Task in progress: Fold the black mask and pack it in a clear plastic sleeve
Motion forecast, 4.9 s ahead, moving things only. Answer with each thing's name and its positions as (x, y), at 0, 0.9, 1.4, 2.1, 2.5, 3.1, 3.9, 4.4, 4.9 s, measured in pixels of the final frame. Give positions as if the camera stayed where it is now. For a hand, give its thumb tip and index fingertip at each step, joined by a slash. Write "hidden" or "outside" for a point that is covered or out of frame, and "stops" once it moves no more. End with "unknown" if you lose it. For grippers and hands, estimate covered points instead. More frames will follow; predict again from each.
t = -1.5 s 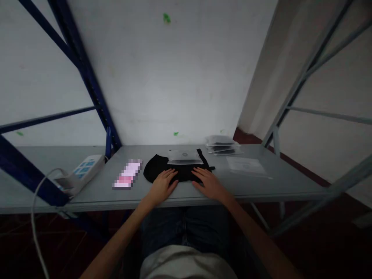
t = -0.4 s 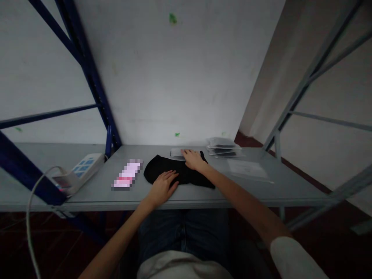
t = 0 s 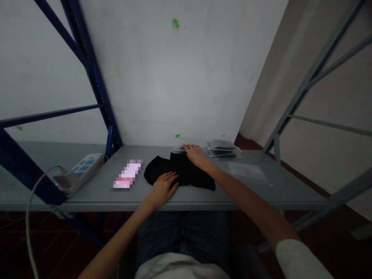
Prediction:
clear sleeve with a mask already packed inside: (187, 150) (221, 142) stops
black fabric mask: (180, 170) (180, 170) (182, 174) (183, 176) (181, 177) (182, 178) (183, 183) (183, 177) (181, 177)
left hand: (178, 184)/(180, 176) (178, 181)/(178, 180) (173, 155)/(170, 155) (171, 166)/(175, 160) (160, 162)/(157, 161) (151, 173)/(159, 170) (150, 196)/(153, 196) (154, 173)/(152, 170) (150, 178)/(148, 176)
right hand: (189, 153)/(183, 146) (225, 149)/(219, 139) (202, 158)/(198, 154) (208, 171)/(205, 168) (211, 180)/(207, 172) (216, 198)/(209, 189) (222, 197)/(218, 197) (214, 166)/(213, 168) (180, 180)/(176, 170)

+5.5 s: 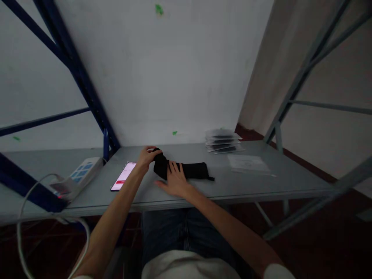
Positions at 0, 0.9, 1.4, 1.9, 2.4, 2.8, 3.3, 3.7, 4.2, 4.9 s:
black fabric mask: (179, 169) (187, 169) (183, 168) (195, 167) (191, 169) (188, 172) stops
clear plastic sleeve: (248, 164) (248, 164) (248, 164) (248, 164) (239, 166) (192, 156) (184, 159) (182, 160) (171, 164) (188, 158)
left hand: (163, 151)/(157, 148) (169, 162)/(164, 166) (170, 160)/(163, 159) (201, 167)/(198, 161) (183, 178)/(186, 171) (180, 172)/(178, 160) (171, 164)/(174, 166) (173, 165)/(169, 157) (182, 173)/(184, 171) (176, 168)/(176, 167)
right hand: (155, 182)/(167, 165) (187, 182)/(188, 170) (178, 182)/(182, 170) (214, 175)/(212, 172) (227, 172)/(224, 171) (186, 164)/(181, 162) (201, 158)/(198, 157) (200, 160)/(195, 157) (185, 170)/(180, 168) (207, 156)/(203, 155)

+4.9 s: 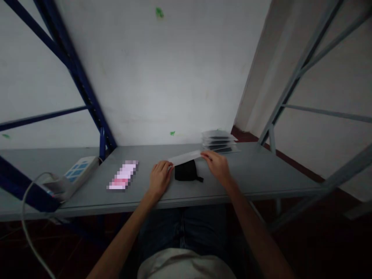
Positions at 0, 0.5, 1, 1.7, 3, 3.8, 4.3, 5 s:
clear plastic sleeve: (185, 157) (188, 155) (188, 157) (181, 158) (181, 157) (178, 158) (175, 156) (173, 158)
left hand: (173, 167)/(173, 166) (171, 166)/(171, 165) (170, 167)/(170, 165) (171, 165)/(168, 169) (167, 170)/(175, 164) (167, 168)/(169, 156) (167, 168)/(168, 157) (168, 170)/(171, 158)
right hand: (203, 156)/(200, 155) (207, 153)/(203, 153) (208, 154)/(203, 153) (201, 159)/(197, 159) (191, 164)/(188, 159) (187, 167)/(185, 164) (191, 167)/(192, 161) (190, 173)/(190, 162)

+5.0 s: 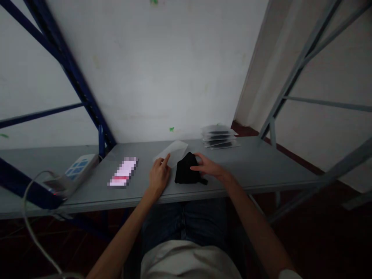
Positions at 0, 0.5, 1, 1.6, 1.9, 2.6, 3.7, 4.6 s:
black fabric mask: (188, 170) (189, 160) (187, 164) (185, 166) (185, 166) (184, 160) stops
clear plastic sleeve: (172, 153) (176, 154) (174, 159) (175, 159) (175, 157) (176, 154) (179, 158) (182, 160)
left hand: (167, 166)/(170, 154) (175, 169)/(180, 157) (178, 171)/(184, 163) (176, 168)/(180, 161) (178, 169)/(183, 162) (176, 169)/(178, 158) (177, 171)/(179, 162) (171, 169)/(177, 166)
right hand: (189, 169)/(190, 158) (192, 158)/(193, 150) (188, 161)/(193, 153) (187, 163)/(189, 159) (186, 163)/(188, 160) (186, 161)/(191, 151) (186, 164)/(187, 161) (194, 164)/(191, 166)

